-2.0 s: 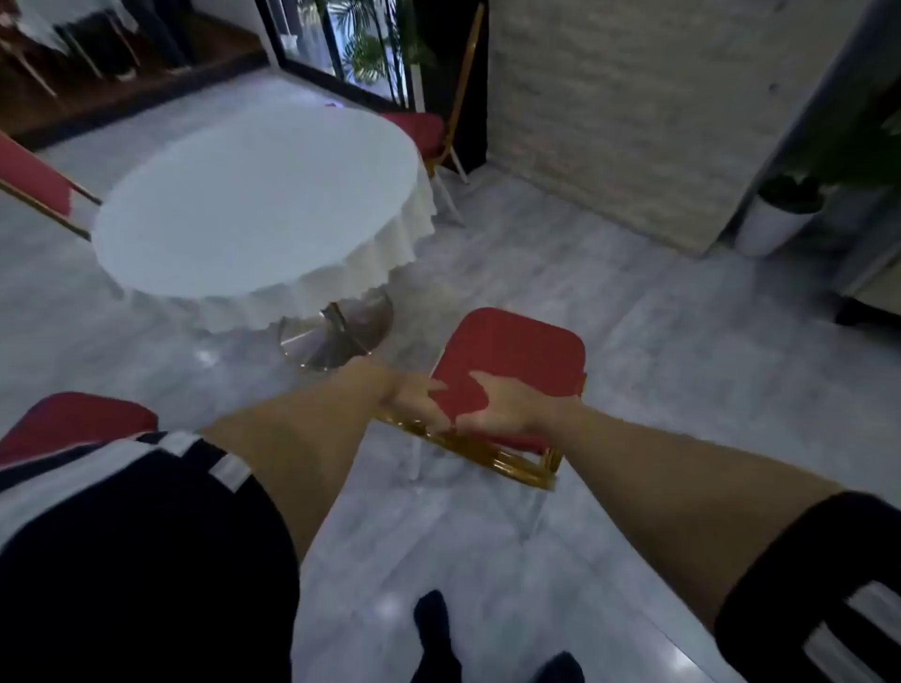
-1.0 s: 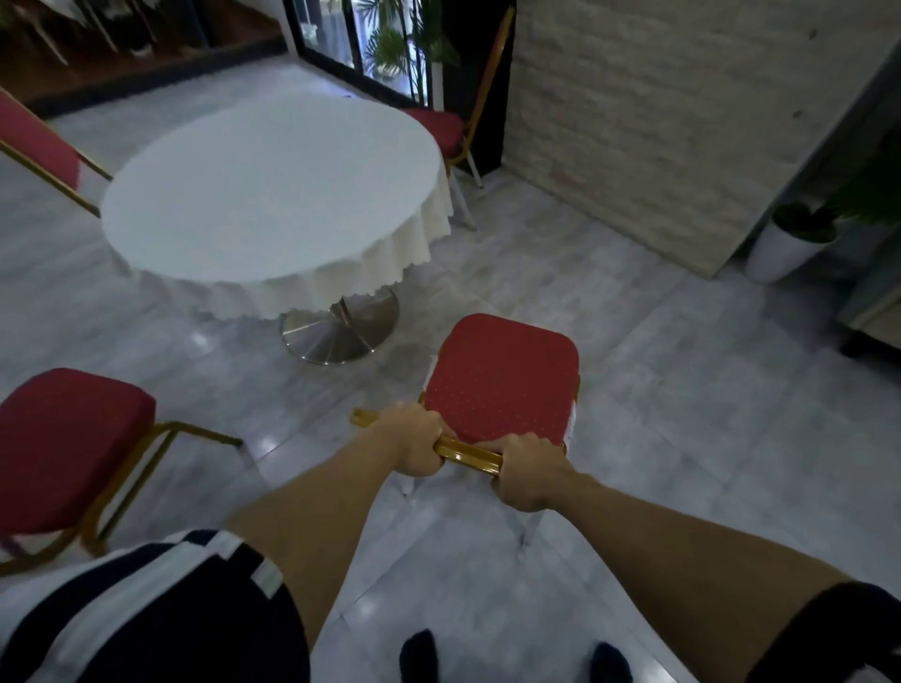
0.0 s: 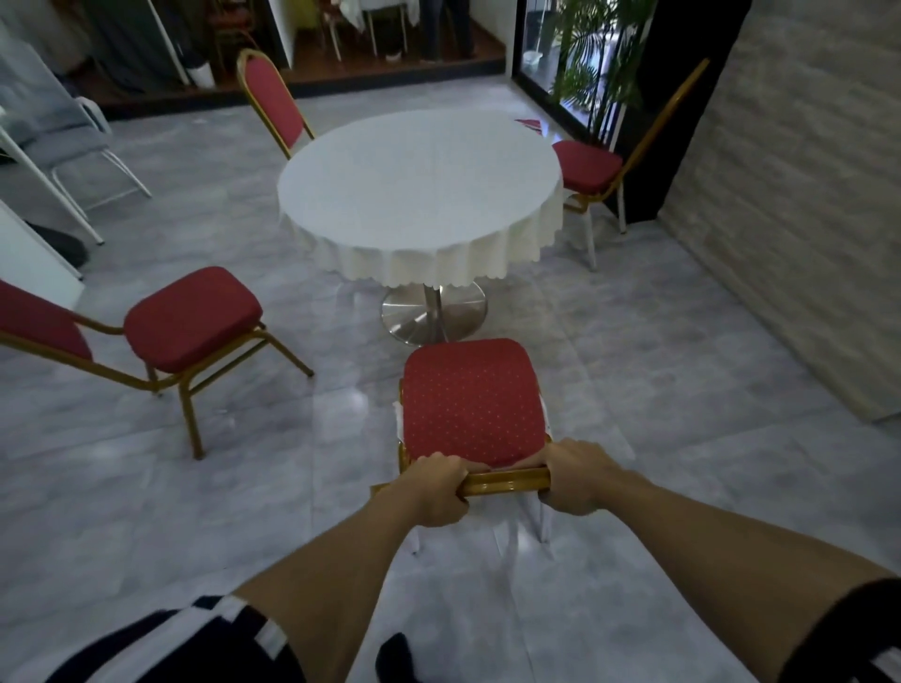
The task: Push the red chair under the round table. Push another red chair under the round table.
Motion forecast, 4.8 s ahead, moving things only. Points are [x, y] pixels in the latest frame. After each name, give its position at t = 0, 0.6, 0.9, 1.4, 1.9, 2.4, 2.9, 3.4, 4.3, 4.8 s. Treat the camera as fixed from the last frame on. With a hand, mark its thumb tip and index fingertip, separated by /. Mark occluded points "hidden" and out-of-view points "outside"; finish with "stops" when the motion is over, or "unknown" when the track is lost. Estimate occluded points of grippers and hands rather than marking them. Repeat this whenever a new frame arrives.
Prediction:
red chair with gold frame and white legs: [472, 425] [465, 363] [456, 335] [453, 321] [460, 314] [495, 321] stops
left hand: [456, 499]/[489, 489] [458, 391]/[477, 392] [446, 331]/[465, 332] [441, 288]/[462, 288] [494, 258]/[471, 256] [584, 160]/[561, 146] [702, 124]/[677, 112] [736, 78]/[716, 85] [752, 45]/[730, 45] [735, 32]/[713, 28]
right hand: [537, 484]/[500, 474] [522, 380]/[496, 380] [508, 322]/[481, 322] [498, 278]/[474, 283] [501, 284]/[489, 269] [598, 165]/[612, 159] [719, 121]/[733, 117] [759, 77]/[778, 74] [772, 39]/[777, 32] [745, 33]/[748, 22]

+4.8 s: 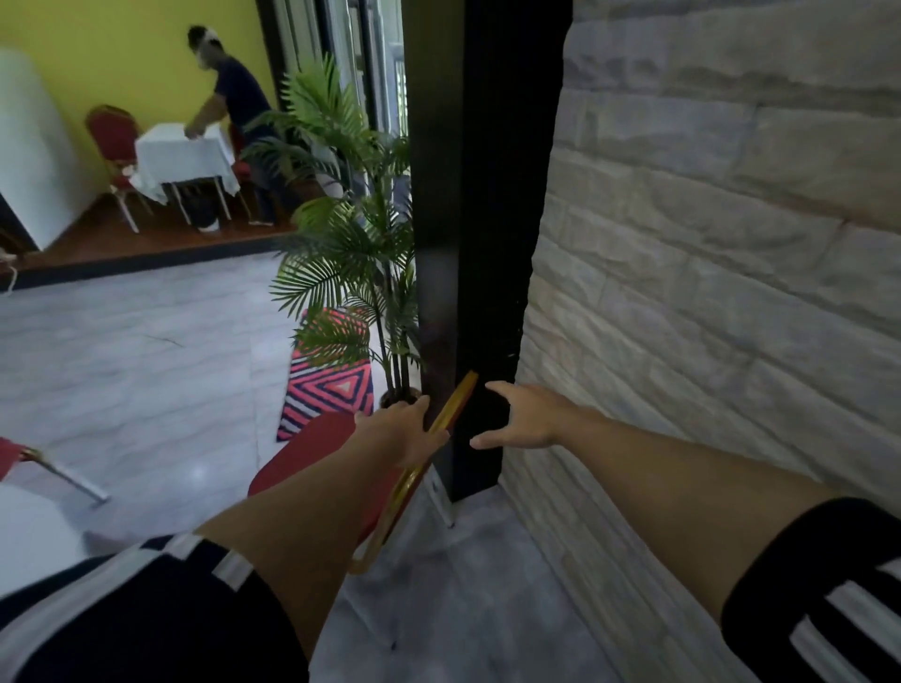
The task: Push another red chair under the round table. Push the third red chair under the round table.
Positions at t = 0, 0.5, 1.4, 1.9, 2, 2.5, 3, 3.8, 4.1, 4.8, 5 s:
red chair with gold frame and white legs: [359, 486] [345, 460] [356, 483] [325, 529] [318, 538] [304, 567] [285, 589] [209, 633] [214, 618] [209, 534] [209, 534]
left hand: [453, 428]/[423, 391] [464, 397]/[424, 383] [433, 452]/[432, 441] [422, 471]/[417, 462] [419, 474]/[412, 464] [420, 464]/[401, 454] [389, 468]/[367, 464] [281, 522]/[275, 508] [289, 513]/[280, 510] [94, 342]/[44, 364] [64, 307]/[16, 324]
right hand: [469, 444]/[488, 380] [463, 417]/[440, 372] [453, 405]/[445, 423] [428, 418]/[427, 431] [422, 418]/[424, 429] [399, 420]/[404, 424] [362, 427]/[369, 430] [259, 468]/[264, 482] [265, 467]/[269, 457] [117, 347]/[101, 353] [71, 310]/[62, 316]

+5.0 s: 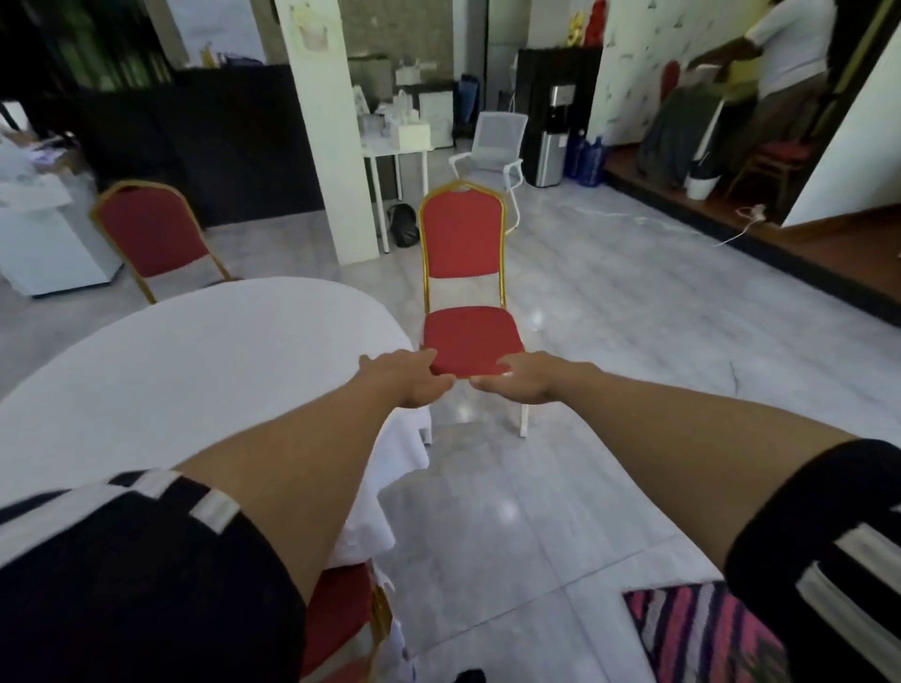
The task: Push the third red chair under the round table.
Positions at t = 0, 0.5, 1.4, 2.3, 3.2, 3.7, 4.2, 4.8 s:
left hand: [455, 372]/[432, 347] [514, 255]/[492, 246] [567, 173]/[545, 170] [530, 150]/[508, 149] [469, 153]/[452, 165] [455, 159]/[443, 174] [468, 178]/[468, 194] [461, 170]/[467, 197]
right hand: [466, 376]/[499, 360] [538, 258]/[561, 257] [594, 174]/[596, 170] [548, 149]/[536, 144] [481, 147]/[453, 144] [461, 154]/[432, 157] [465, 169]/[446, 178] [459, 173]/[456, 194]

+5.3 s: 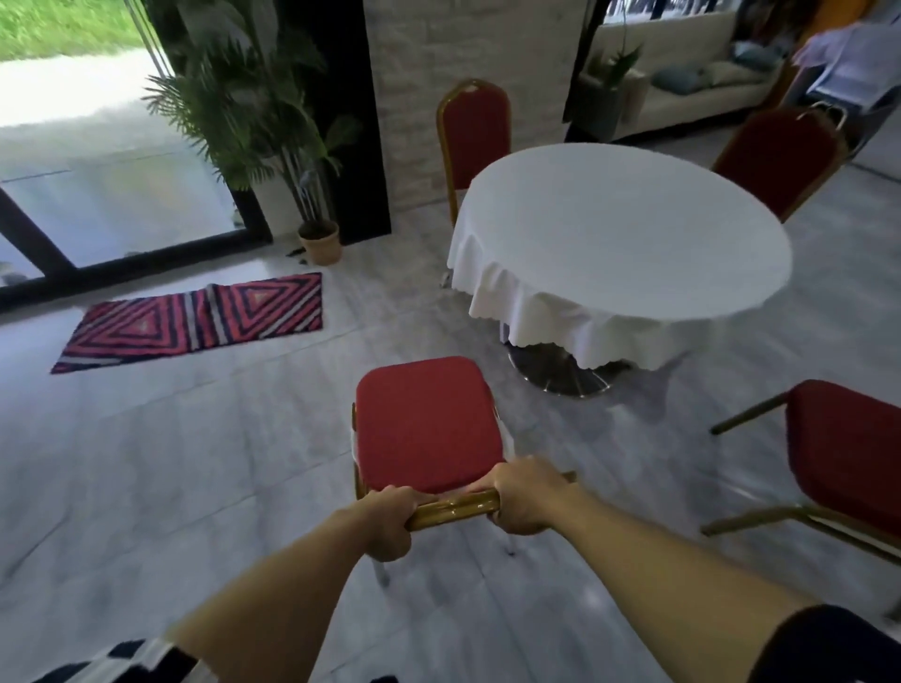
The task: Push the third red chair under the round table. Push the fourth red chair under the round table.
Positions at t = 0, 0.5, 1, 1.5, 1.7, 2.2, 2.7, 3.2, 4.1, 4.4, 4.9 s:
red chair with gold frame and white legs: [429, 448] [457, 447] [481, 429] [500, 389] [506, 381] [503, 368] [528, 374] stops
left hand: [394, 531]/[441, 516] [377, 505]/[414, 505] [356, 419]/[394, 431] [397, 334]/[429, 353] [415, 312]/[447, 330] [419, 279]/[445, 302] [464, 275]/[481, 285] [665, 267]/[688, 247] outside outside outside
right hand: [498, 502]/[474, 506] [472, 518]/[445, 510] [424, 460]/[409, 458] [450, 367]/[441, 354] [468, 342]/[456, 329] [471, 304]/[470, 300] [458, 267]/[509, 291] [682, 279]/[765, 320] outside outside outside

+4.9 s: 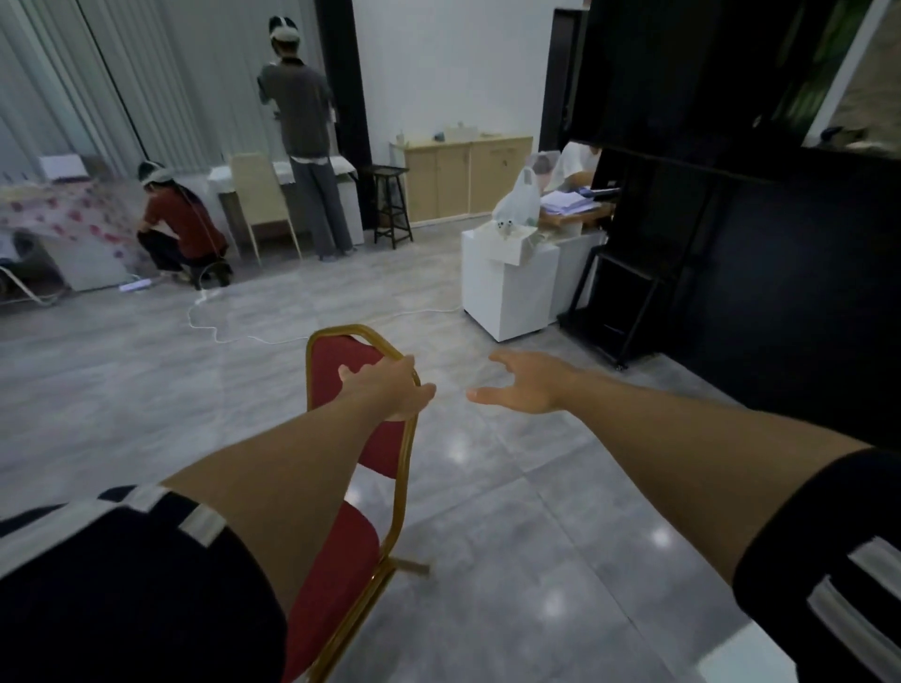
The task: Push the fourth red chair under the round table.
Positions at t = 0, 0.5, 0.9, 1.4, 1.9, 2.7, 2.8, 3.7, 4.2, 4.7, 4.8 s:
red chair with gold frame and gold legs: [352, 521] [352, 521] [352, 521] [352, 521] [352, 521] [301, 555] [298, 561] [294, 587] [288, 605] stops
left hand: [437, 383]/[410, 357] [409, 298]/[386, 289] [386, 288]/[359, 282] [374, 285]/[338, 292] [332, 310]/[296, 322] [382, 326]/[369, 353] [395, 346]/[373, 366] [410, 413]/[385, 416] [415, 444]/[399, 443] [407, 426]/[388, 422] [399, 430]/[381, 425]
right hand: [462, 392]/[490, 352] [430, 298]/[441, 276] [408, 280]/[406, 264] [382, 290]/[353, 280] [364, 309]/[317, 304] [388, 331]/[352, 354] [381, 339]/[363, 353] [385, 379]/[385, 388] [398, 403]/[394, 409] [385, 396]/[379, 409] [378, 398]/[371, 417]

